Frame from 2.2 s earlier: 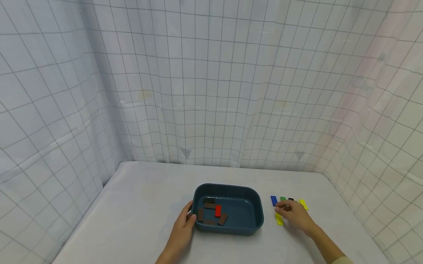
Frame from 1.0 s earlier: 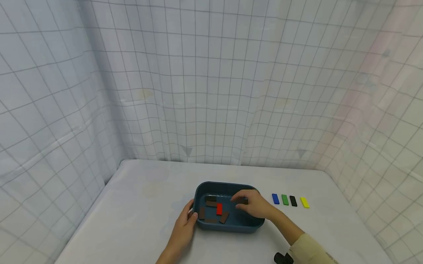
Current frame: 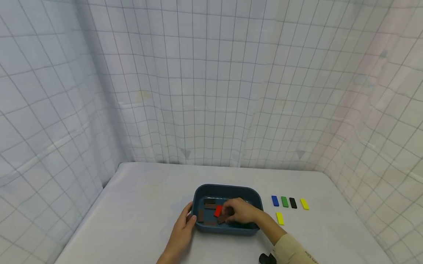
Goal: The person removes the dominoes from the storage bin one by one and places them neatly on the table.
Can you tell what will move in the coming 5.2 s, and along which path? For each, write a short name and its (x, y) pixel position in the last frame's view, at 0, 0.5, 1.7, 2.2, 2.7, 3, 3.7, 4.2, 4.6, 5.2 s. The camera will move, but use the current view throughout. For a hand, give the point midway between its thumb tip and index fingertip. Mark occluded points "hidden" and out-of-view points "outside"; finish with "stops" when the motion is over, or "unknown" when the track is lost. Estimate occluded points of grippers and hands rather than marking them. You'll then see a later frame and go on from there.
brown domino: (222, 219) (223, 212) (239, 192) (259, 194) (275, 205) (282, 211) (290, 219) stops
right hand: (218, 218) (218, 213) (228, 192) (248, 193) (265, 201) (273, 206) (282, 215) (281, 216) (281, 213) (260, 198)

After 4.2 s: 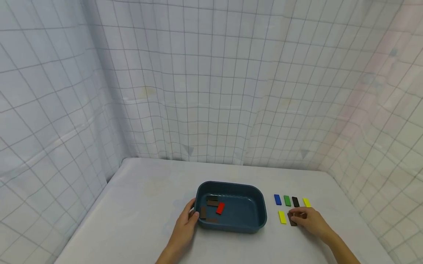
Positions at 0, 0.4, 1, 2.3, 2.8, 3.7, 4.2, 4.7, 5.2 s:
brown domino: (212, 221) (212, 221) (212, 221) (212, 221) (211, 221) (215, 213) (217, 195) (236, 195) (261, 196)
right hand: (283, 215) (283, 212) (263, 196) (206, 205) (205, 218) (208, 214) (208, 195) (226, 195) (251, 194)

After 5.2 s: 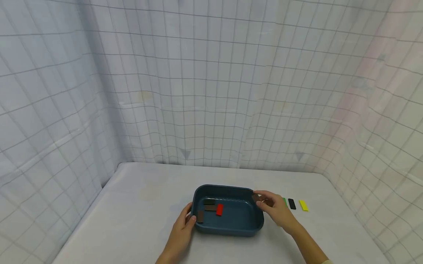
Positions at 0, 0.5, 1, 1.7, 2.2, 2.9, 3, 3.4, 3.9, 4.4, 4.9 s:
brown domino: (257, 198) (272, 204) (285, 208) (297, 218) (298, 223) stops
right hand: (247, 197) (263, 200) (277, 206) (288, 214) (290, 218) (286, 211) (284, 210) (274, 205) (256, 198) (233, 196) (216, 198)

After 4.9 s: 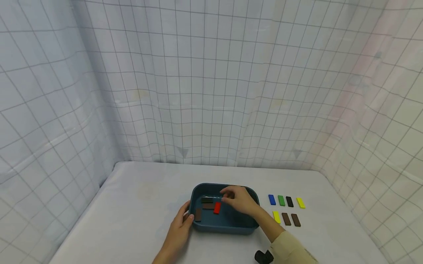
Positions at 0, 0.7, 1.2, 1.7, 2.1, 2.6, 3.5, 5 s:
red domino: (217, 208) (218, 209) (219, 205) (219, 202) (220, 194) (234, 191) (271, 199) (306, 221)
right hand: (214, 196) (210, 206) (209, 207) (209, 200) (211, 191) (224, 186) (261, 193) (295, 215)

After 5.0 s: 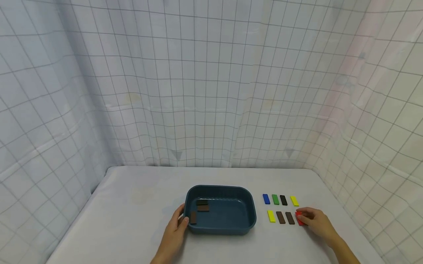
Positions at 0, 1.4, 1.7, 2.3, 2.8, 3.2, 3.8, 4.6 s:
right hand: (289, 213) (282, 206) (275, 203) (265, 199) (256, 199) (250, 198) (234, 193) (208, 199)

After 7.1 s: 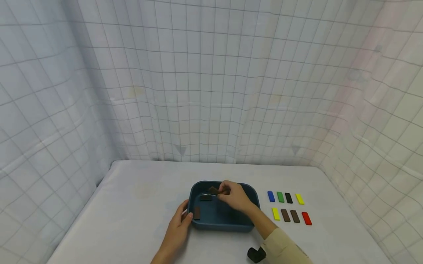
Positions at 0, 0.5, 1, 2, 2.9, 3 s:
brown domino: (215, 191) (223, 186) (239, 184) (258, 192) (275, 210) (276, 212)
right hand: (211, 194) (220, 190) (236, 189) (254, 195) (270, 213) (270, 215)

